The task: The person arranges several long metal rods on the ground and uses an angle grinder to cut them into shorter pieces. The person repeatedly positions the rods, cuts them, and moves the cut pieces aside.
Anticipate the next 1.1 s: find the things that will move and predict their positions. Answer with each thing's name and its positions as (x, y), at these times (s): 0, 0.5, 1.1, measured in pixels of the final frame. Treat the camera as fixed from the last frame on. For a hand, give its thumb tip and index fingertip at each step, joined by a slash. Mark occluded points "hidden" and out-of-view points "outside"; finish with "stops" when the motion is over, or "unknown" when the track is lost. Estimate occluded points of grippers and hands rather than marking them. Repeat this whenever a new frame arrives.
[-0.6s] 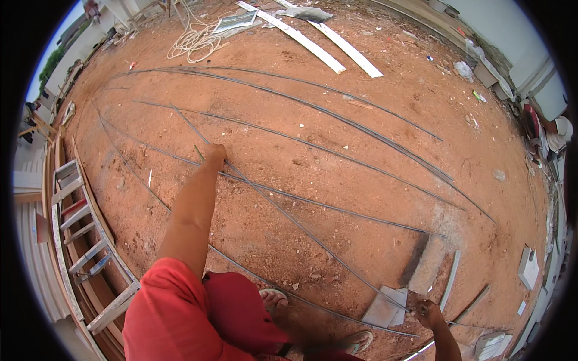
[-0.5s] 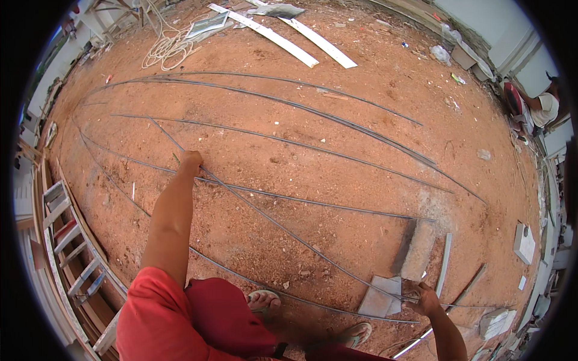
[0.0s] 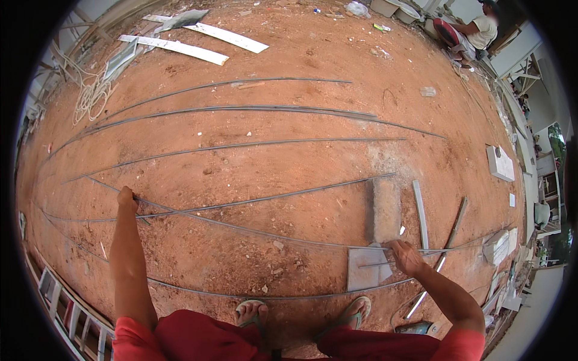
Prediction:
long thin metal rod: (257, 232) (229, 135) (204, 120)
left hand: (124, 186)/(128, 189) (169, 162)/(158, 164) (206, 186)/(170, 174)
right hand: (390, 251)/(391, 246) (337, 146)/(344, 144) (314, 117)/(316, 112)

